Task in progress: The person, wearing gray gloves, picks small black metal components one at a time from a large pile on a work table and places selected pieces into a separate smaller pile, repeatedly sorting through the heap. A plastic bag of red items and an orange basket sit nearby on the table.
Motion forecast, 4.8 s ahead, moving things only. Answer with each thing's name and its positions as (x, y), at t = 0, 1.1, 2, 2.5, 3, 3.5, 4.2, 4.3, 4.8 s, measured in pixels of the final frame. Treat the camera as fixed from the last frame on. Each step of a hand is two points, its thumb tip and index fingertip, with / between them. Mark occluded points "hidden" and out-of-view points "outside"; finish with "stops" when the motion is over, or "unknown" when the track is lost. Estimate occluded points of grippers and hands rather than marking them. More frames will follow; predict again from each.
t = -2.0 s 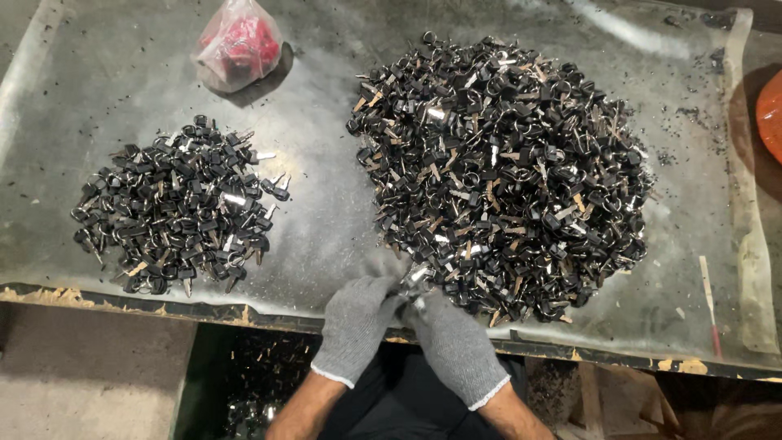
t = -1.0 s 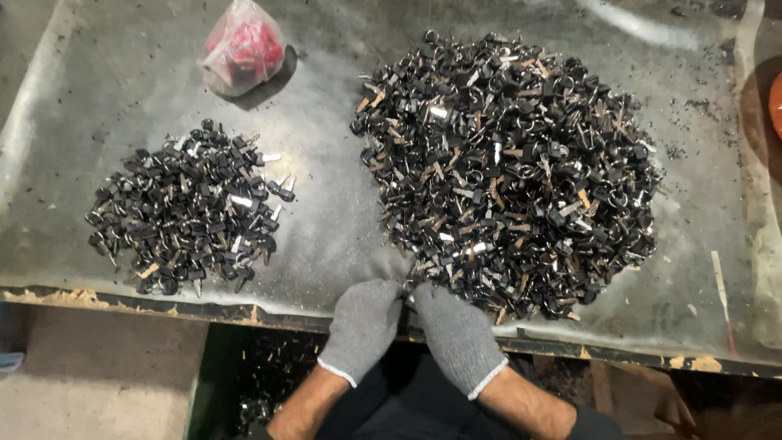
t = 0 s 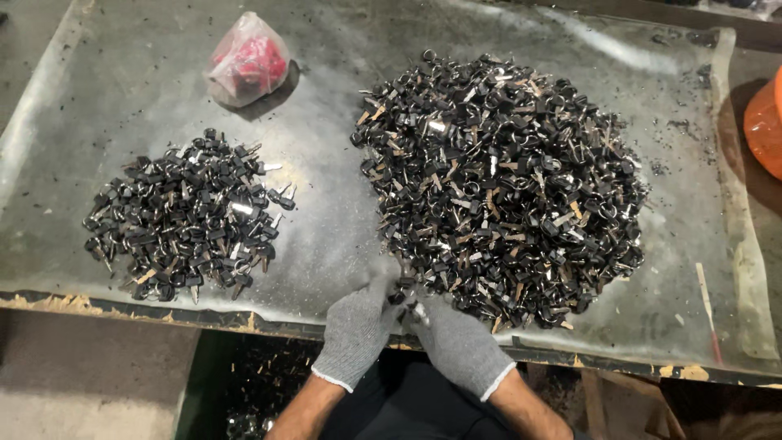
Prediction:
silver lock cylinder: (418, 310) (415, 298) (407, 314) (409, 303) (408, 307) (406, 311) (402, 303) (404, 303) (407, 299)
left hand: (394, 309)/(386, 282) (390, 309)/(383, 275) (391, 317)/(387, 310) (391, 315)/(386, 307) (384, 310)/(386, 302) (390, 297)/(383, 292) (385, 306)/(383, 304) (385, 306)/(382, 303) (386, 309)/(382, 313)
right hand: (420, 327)/(423, 296) (413, 318)/(421, 313) (420, 325)/(423, 324) (413, 323)/(417, 304) (419, 315)/(423, 306) (413, 326)/(414, 308) (411, 314)/(420, 311) (408, 317)/(421, 315) (403, 317)/(415, 303)

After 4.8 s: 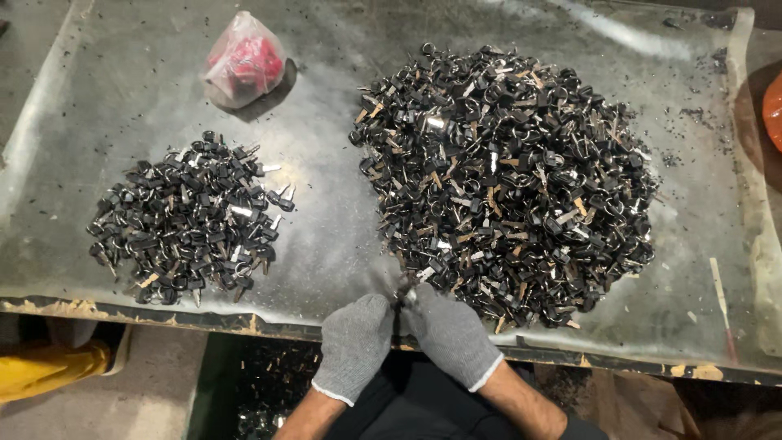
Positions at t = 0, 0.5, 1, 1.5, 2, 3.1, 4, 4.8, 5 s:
silver lock cylinder: (411, 297) (409, 314) (417, 300) (407, 316) (418, 309) (407, 301) hidden (414, 301) (408, 300)
black-headed keys on a ring: (401, 293) (405, 300) (407, 296) (403, 304) (288, 269) (257, 270) stops
left hand: (389, 308)/(385, 312) (394, 322)/(390, 320) (392, 313)/(383, 315) (393, 323)/(387, 319) (350, 279)/(336, 274) (389, 308)/(388, 294) (389, 312)/(389, 289) (392, 311)/(393, 299) (393, 308)/(392, 302)
right hand: (407, 316)/(418, 301) (418, 324)/(419, 319) (412, 320)/(422, 314) (412, 329)/(419, 324) (414, 322)/(420, 292) (406, 320)/(415, 293) (419, 310)/(426, 308) stops

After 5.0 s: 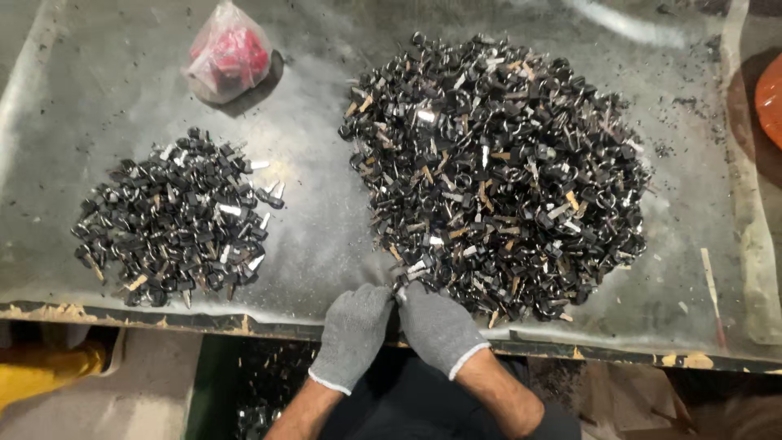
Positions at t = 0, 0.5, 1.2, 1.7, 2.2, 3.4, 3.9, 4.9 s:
silver lock cylinder: (402, 295) (402, 306) (408, 307) (404, 297) (412, 311) (401, 308) (393, 297) (398, 285)
black-headed keys on a ring: (403, 281) (393, 288) (400, 292) (397, 293) (402, 295) (386, 295) (385, 282) (386, 280)
left hand: (387, 303)/(385, 297) (379, 295)/(371, 267) (385, 306)/(379, 302) (385, 308)/(381, 304) (386, 311)/(382, 305) (379, 297)/(369, 288) (372, 302)/(371, 293) (371, 299)/(369, 269)
right hand: (407, 310)/(416, 300) (415, 308)/(417, 294) (408, 322)/(416, 314) (409, 307)/(423, 302) (417, 325)/(423, 318) (399, 321)/(402, 292) (390, 313)/(403, 286) (400, 302)/(407, 274)

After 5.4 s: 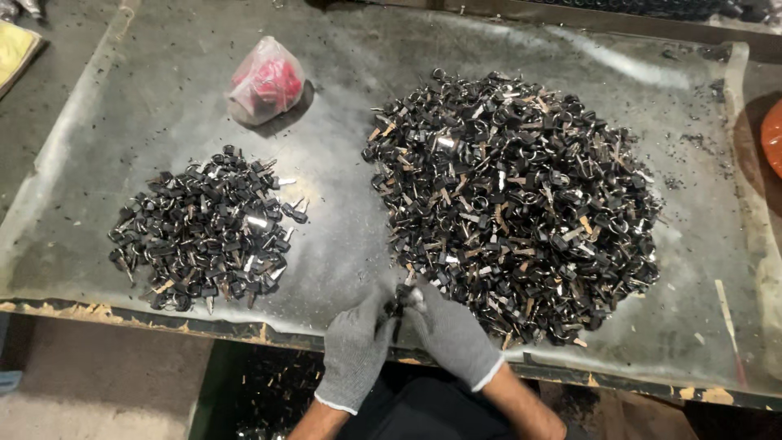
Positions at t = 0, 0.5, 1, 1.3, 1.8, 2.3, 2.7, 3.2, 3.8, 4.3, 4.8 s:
silver lock cylinder: (415, 297) (410, 322) (418, 324) (420, 324) (423, 323) (415, 316) (420, 324) (418, 319) (418, 313) (418, 319) (409, 320)
black-headed keys on a ring: (398, 299) (409, 306) (354, 296) (291, 257) stops
black-headed keys on a ring: hidden hidden hidden (417, 285) (413, 309) (405, 312) (413, 309) (410, 306) (410, 300) (412, 305) (410, 298)
left hand: (391, 322)/(382, 296) (396, 330)/(390, 332) (359, 297)/(351, 304) (427, 288)/(415, 269) (408, 321)/(408, 308) (395, 322)/(396, 309) (397, 324)/(399, 312) (397, 320)/(393, 298) (393, 324)/(398, 312) (396, 323)/(399, 311) (391, 330)/(404, 307)
right hand: (408, 319)/(416, 292) (414, 337)/(424, 316) (419, 336)/(425, 328) (428, 343)/(430, 324) (442, 346)/(443, 332) (413, 331)/(428, 323) (437, 332)/(438, 322) (420, 333)/(432, 321) (418, 329)/(422, 306) (418, 327)/(433, 319) (420, 333)/(428, 310)

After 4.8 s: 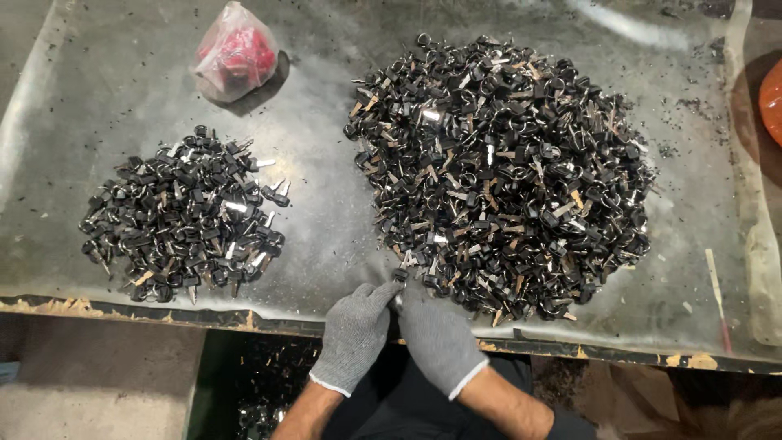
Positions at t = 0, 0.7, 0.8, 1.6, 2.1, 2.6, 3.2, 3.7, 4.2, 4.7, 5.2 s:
silver lock cylinder: (400, 299) (400, 304) (404, 306) (415, 301) (404, 298) (408, 295) (413, 294) (400, 303) (418, 302) (412, 299) (409, 301)
black-headed keys on a ring: (400, 277) (400, 291) (397, 292) (406, 287) (400, 288) (399, 288) (397, 281) (397, 283) (401, 292) (401, 294) (279, 249)
left hand: (381, 310)/(394, 287) (386, 312)/(384, 309) (386, 313)/(382, 311) (399, 293)/(401, 278) (388, 305)/(388, 294) (383, 305)/(390, 292) (392, 303)/(391, 293) (383, 311)/(393, 288) (390, 310)/(381, 308) (391, 313)/(389, 308) (404, 269)/(405, 253)
right hand: (411, 312)/(418, 288) (409, 311)/(418, 294) (401, 316)/(409, 293) (413, 320)/(431, 308) (406, 310)/(418, 298) (414, 315)/(418, 282) (410, 308)/(414, 275) (412, 307)/(413, 267) (418, 321)/(416, 272) (409, 316)/(411, 279) (412, 319)/(416, 289)

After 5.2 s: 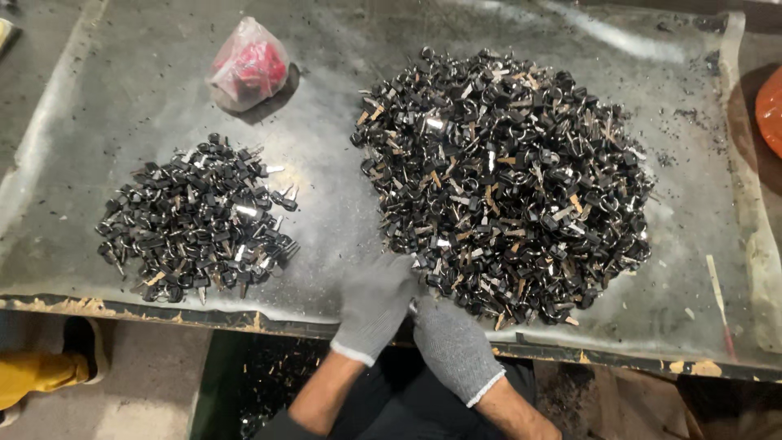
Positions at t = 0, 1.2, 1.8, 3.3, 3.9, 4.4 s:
left hand: (408, 274)/(409, 259) (387, 305)/(390, 294) (389, 308)/(394, 300) (387, 314)/(393, 299) (389, 316)/(394, 304) (387, 311)/(392, 295)
right hand: (416, 324)/(420, 295) (430, 315)/(425, 298) (425, 315)/(428, 308) (420, 323)/(424, 317) (418, 318)/(423, 304) (413, 316)/(426, 284)

